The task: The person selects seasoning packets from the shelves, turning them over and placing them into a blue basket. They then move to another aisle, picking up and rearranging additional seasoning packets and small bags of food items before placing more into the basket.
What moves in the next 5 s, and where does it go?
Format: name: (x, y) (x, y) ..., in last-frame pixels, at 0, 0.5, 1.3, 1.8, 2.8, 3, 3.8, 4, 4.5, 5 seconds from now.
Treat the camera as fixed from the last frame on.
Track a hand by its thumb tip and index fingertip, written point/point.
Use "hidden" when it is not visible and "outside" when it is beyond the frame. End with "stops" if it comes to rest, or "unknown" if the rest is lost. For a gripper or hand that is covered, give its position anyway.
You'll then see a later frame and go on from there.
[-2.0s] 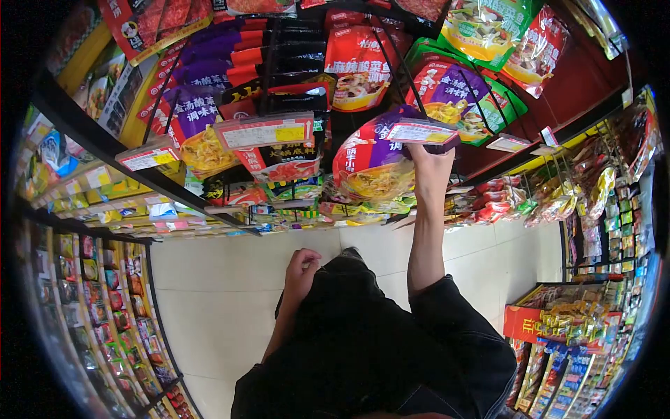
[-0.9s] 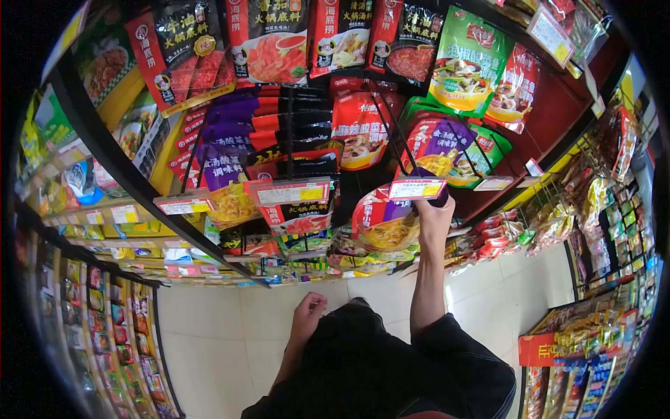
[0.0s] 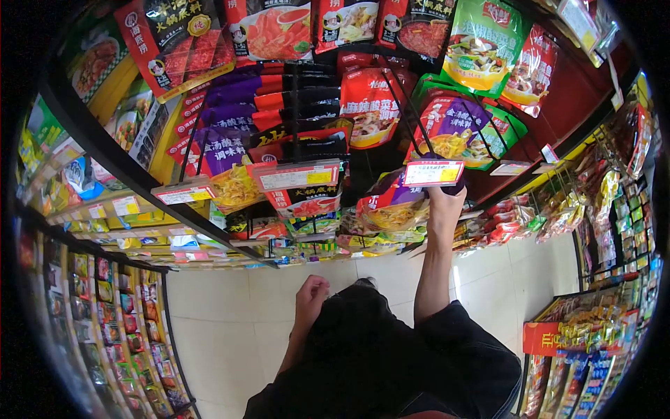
purple and red seasoning packet: (398, 201) (359, 279) (322, 323) (331, 319) (344, 309) (368, 298) (413, 336) (404, 324) (403, 329) (402, 330)
red spicy fish seasoning packet: (372, 108) (372, 108) (370, 110) (376, 110) (421, 211) (415, 227) (451, 279) (499, 175) (500, 100) (491, 70)
left hand: (326, 285)/(325, 283) (350, 288)/(337, 267) (310, 326)/(288, 313) (314, 319)/(302, 312) (327, 304)/(317, 289) (353, 287)/(346, 244) (399, 324)/(404, 314) (384, 317)/(390, 313) (382, 320)/(385, 317) (383, 321)/(386, 318)
right hand: (428, 172)/(430, 169) (384, 283)/(370, 258) (403, 89)/(404, 78) (412, 93)/(409, 80) (437, 151)/(435, 157) (425, 190)/(422, 196) (486, 249)/(488, 244) (562, 97)/(551, 87) (564, 33)/(554, 25) (559, 33)/(553, 34)

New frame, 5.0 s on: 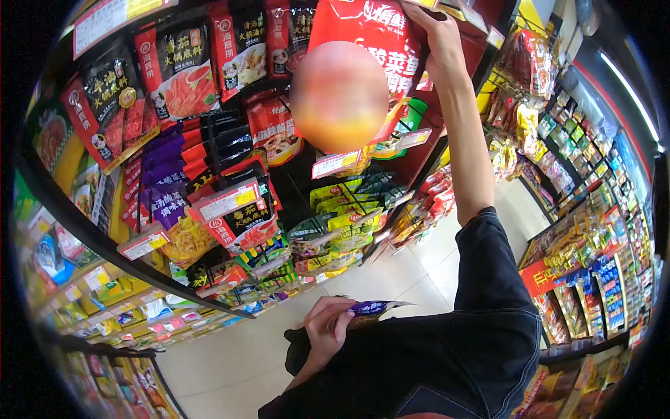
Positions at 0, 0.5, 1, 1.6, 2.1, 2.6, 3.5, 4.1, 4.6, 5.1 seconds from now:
purple and red seasoning packet: (372, 310) (368, 304) (363, 294) (336, 273) (345, 193) (342, 190) (322, 162) (339, 189) (335, 186) (342, 186)
red spicy fish seasoning packet: (364, 65) (359, 65) (311, 50) (300, 51) stops
left hand: (350, 309)/(352, 305) (351, 304)/(352, 300) (345, 297)/(344, 292) (320, 269)/(314, 262) (335, 182)/(334, 180) (328, 179)/(323, 177) (311, 156)/(303, 148) (327, 179)/(312, 169) (322, 172)/(309, 163) (312, 170)/(302, 154)
right hand: (406, 9)/(402, 12) (395, 4)/outside outside/(336, 2) (388, 226)/(373, 199) (352, 174)/(351, 168) (344, 173)/(342, 166) (324, 156)/(321, 156) (343, 180)/(340, 171) (339, 176)/(335, 170) (361, 155)/(345, 163)

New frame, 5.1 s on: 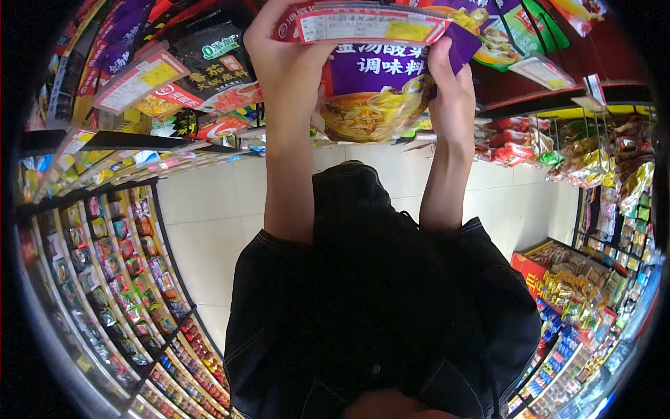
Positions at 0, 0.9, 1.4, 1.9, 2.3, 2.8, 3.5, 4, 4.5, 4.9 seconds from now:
purple and red seasoning packet: (375, 75) outside outside stops
purple and red seasoning packet: (121, 84) (121, 84) (121, 84) (144, 102) (107, 215) (206, 245) hidden hidden hidden hidden
left hand: (336, 23)/outside (338, 160)/(344, 136) (155, 132)/(136, 126) (171, 112)/(161, 110) (112, 231)/(124, 224) (191, 239)/(193, 231) (274, 213)/(280, 196) (275, 204)/(282, 192) (286, 200)/(292, 188) (250, 205)/(254, 197)
right hand: (444, 37)/(408, 35) outside (333, 140)/(326, 140) (306, 186)/(297, 185) (279, 198)/(263, 195) (230, 275)/(203, 233) unknown

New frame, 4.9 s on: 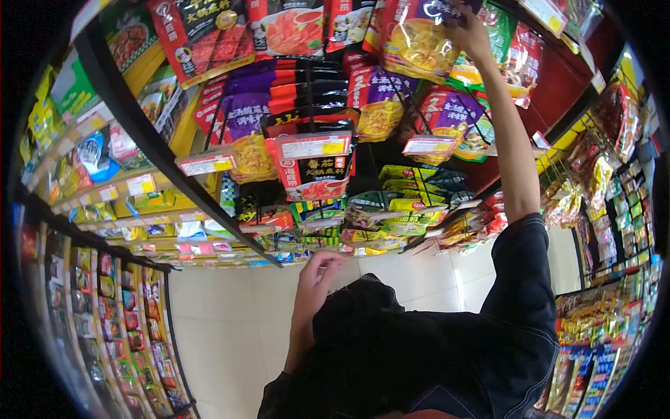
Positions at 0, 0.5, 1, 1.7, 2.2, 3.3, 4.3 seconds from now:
purple and red seasoning packet: (421, 31) (439, 25) stops
purple and red seasoning packet: (244, 139) (244, 139) (253, 146) (292, 298) (403, 155) (387, 26) (335, 11)
left hand: (336, 264)/(338, 259) (257, 189)/(233, 177) (239, 172)/(233, 178) (232, 306)/(235, 293) (330, 150)/(310, 111) outside (247, 183)/(236, 171)
right hand: (451, 24)/outside (444, 229)/(435, 227) (419, 254)/(411, 252) (413, 291)/(399, 276) (441, 85)/(435, 37) outside (441, 209)/(431, 201)

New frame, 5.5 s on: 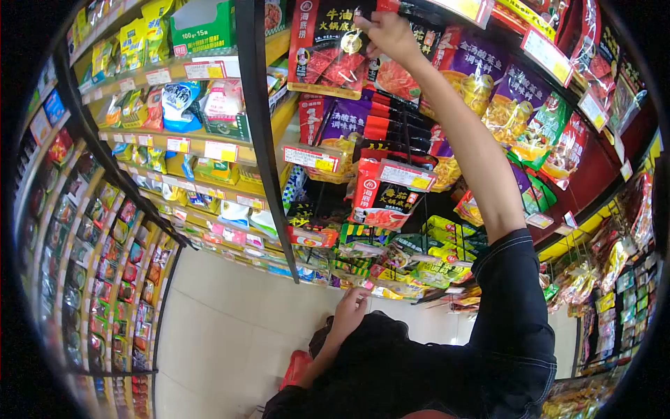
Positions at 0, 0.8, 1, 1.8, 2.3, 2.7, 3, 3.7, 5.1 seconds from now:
black and red hotpot base packet: (330, 44) (354, 69) (346, 116) (433, 83) (406, 61) (405, 93) (405, 93) (405, 93) hidden
purple and red seasoning packet: (337, 136) (337, 136) (337, 136) (337, 136) (337, 136) (337, 136) (337, 136) (330, 159) (412, 101)
left hand: (366, 299)/(367, 293) (229, 207)/(223, 192) (248, 136)/(231, 103) (441, 55)/(456, 16) (388, 65)/(406, 39) (307, 224)/(310, 219) (333, 156)/(316, 141) (308, 166)/(301, 157) (377, 36)/(368, 37)
right hand: (353, 19)/(362, 26) outside/(336, 9) (377, 43)/(346, 48) (473, 50)/(450, 52) (440, 52)/(448, 64) (485, 173)/(471, 166) (427, 280)/(418, 277) (421, 297)/(411, 297) (471, 75)/(460, 59)

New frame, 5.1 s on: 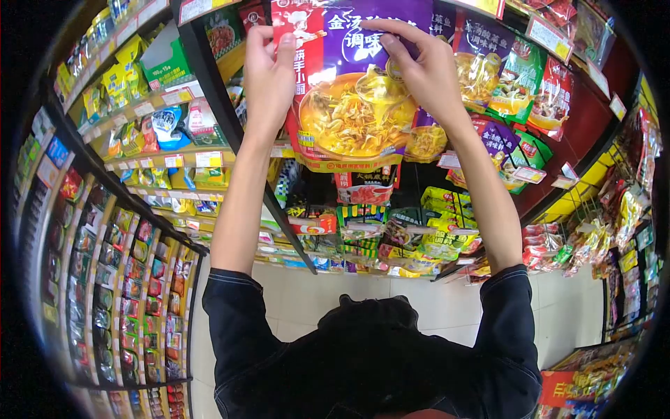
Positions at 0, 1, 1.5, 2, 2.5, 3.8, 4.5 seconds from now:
purple and red seasoning packet: (351, 79) (338, 61) (339, 67) (358, 77) (329, 63) stops
purple and red seasoning packet: hidden hidden hidden (301, 125) (311, 119) (295, 210) (271, 75)
left hand: (289, 34)/(286, 36) (280, 23)/outside (289, 33)/(301, 5) (273, 165)/(286, 150) (302, 134)/(289, 125) (245, 200)/(235, 197) (205, 41)/(198, 17)
right hand: (384, 38)/(368, 27) (372, 15)/outside (374, 27)/outside (396, 29)/(380, 13) (428, 233)/(419, 229) (317, 208)/(308, 152) (261, 18)/outside

